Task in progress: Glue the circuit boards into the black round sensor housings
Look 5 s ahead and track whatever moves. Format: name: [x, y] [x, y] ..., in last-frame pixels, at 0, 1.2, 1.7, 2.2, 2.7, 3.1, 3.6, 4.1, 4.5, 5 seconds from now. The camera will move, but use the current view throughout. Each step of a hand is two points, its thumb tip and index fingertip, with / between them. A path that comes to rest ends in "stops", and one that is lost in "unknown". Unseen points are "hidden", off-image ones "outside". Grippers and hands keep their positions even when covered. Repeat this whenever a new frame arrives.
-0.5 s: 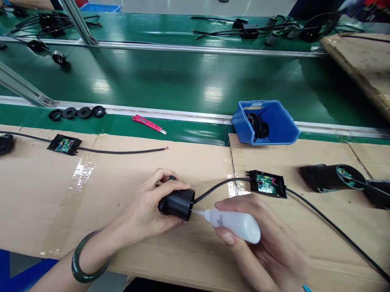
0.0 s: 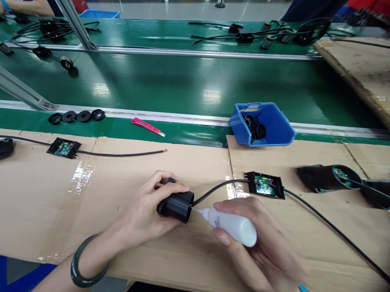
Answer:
white glue bottle: [232, 226] [235, 227] [260, 219] [227, 227] [226, 230] [229, 219] [241, 131] [196, 120] stops
black round sensor housing with cabled circuit box: [176, 205] [176, 206] [180, 203] [186, 209] [185, 208] [185, 207] [175, 184] [173, 185] [173, 188] [178, 208]
black slotted ring cap: hidden hidden hidden hidden hidden hidden hidden hidden [248, 118] [178, 206]
left hand: [180, 211]/[190, 190] [185, 217]/[189, 192] [195, 227]/[182, 192] [206, 241]/[188, 201] [207, 241]/[187, 200] [204, 238]/[187, 199] [184, 198]/[173, 176] [176, 197]/[180, 176] [176, 198]/[172, 164] [192, 208]/[202, 217]
right hand: [216, 224]/[215, 211] [226, 223]/[223, 217] [257, 221]/[249, 208] [217, 226]/[218, 213] [222, 232]/[216, 214] [221, 218]/[222, 207] [235, 134]/[240, 127] [190, 119]/[194, 114] [239, 112]/[243, 107] [187, 214]/[169, 210]

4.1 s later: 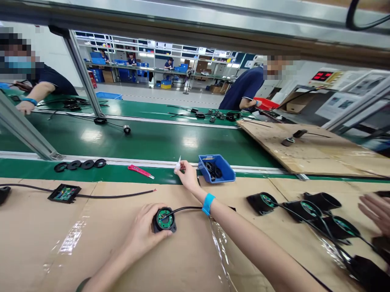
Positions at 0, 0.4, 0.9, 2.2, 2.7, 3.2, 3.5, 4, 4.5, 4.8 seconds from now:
black round sensor housing with cabled circuit box: [164, 220] [164, 221] [169, 222] [167, 216] [167, 216] [168, 215] [168, 215] [169, 217] [175, 219] [180, 220]
black slotted ring cap: hidden [210, 165] [169, 220] [167, 215] [167, 216] [167, 216] [167, 216] [167, 220] [174, 218] [180, 220]
left hand: [167, 231]/[169, 210] [167, 228]/[163, 200] [176, 216]/[184, 230] [164, 223]/[176, 221] [164, 225]/[176, 221] [163, 224]/[176, 221] [163, 225]/[176, 220] [170, 227]/[173, 225] [179, 228]/[181, 216] [180, 211]/[180, 198]
right hand: [174, 166]/[176, 163] [204, 162]/[205, 159] [175, 227]/[165, 217] [187, 215]/[184, 216] [189, 215]/[183, 216] [189, 213]/[183, 214] [190, 215]/[182, 214] [193, 215]/[185, 213] [183, 218]/[172, 208] [186, 217]/[176, 204]

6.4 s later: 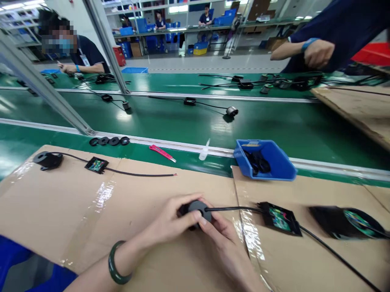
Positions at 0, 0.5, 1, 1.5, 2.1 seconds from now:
black round sensor housing with cabled circuit box: [196, 214] [190, 219] [186, 225] [192, 219] [195, 218]
black slotted ring cap: [199, 213] [202, 215] [195, 220] [194, 215] [195, 216]
left hand: [202, 207]/[208, 196] [203, 213]/[205, 206] [200, 208]/[200, 217] [198, 201]/[202, 213] [200, 209]/[195, 214]

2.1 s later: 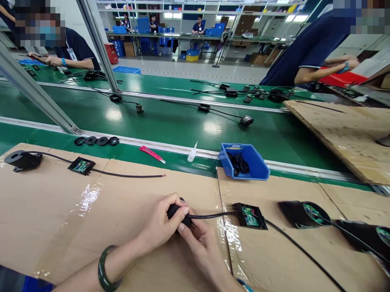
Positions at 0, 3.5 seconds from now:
black round sensor housing with cabled circuit box: [179, 216] [17, 178]
right hand: [178, 220]/[170, 211] [148, 207]/[145, 210]

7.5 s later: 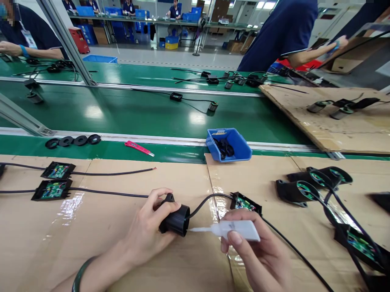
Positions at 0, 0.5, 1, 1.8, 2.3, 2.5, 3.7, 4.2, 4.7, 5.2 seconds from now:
white glue bottle: [235, 230] [226, 235] [223, 236] [222, 237] [247, 233] [232, 236] [210, 234] [215, 158] [175, 143] [176, 143]
left hand: [172, 220]/[179, 208] [168, 216]/[181, 207] [168, 216]/[181, 207] [167, 217]/[182, 208] [180, 224]/[174, 203] [196, 241]/[177, 212] [196, 243]/[178, 214] [188, 233]/[185, 207] [190, 236]/[180, 199] [161, 194]/[166, 184]
right hand: [226, 230]/[225, 223] [217, 235]/[216, 229] [215, 236]/[214, 228] [215, 235]/[214, 226] [244, 233]/[239, 223] [224, 235]/[227, 225] [205, 234]/[205, 225] [210, 163]/[216, 155] [176, 141]/[178, 136] [221, 141]/[223, 145]

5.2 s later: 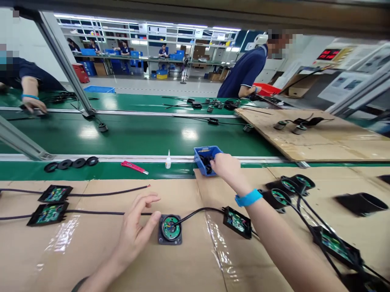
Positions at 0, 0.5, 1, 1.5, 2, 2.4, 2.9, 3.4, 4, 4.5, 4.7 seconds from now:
black round sensor housing with cabled circuit box: [171, 229] [171, 230] [171, 232] [172, 230] [172, 230] [173, 230] [173, 230] [175, 222] stops
black slotted ring cap: [211, 165] [170, 226] [168, 232] [173, 227] [173, 227] [173, 228] [171, 231] [175, 223] stops
left hand: [156, 208]/[160, 199] [171, 234]/[180, 210] [173, 241]/[174, 226] [180, 237]/[179, 234] [178, 239]/[180, 234] [178, 235]/[180, 232] [183, 247]/[177, 241] [172, 233]/[185, 228] [181, 214]/[182, 198] [182, 215]/[182, 202] [181, 213]/[183, 203]
right hand: [206, 158]/[209, 161] [179, 218]/[178, 213] [186, 231]/[187, 226] [194, 225]/[190, 225] [195, 225]/[189, 224] [197, 226]/[189, 223] [202, 226]/[191, 223] [184, 225]/[174, 208] [184, 222]/[176, 203] [183, 221]/[172, 205] [181, 224]/[173, 205]

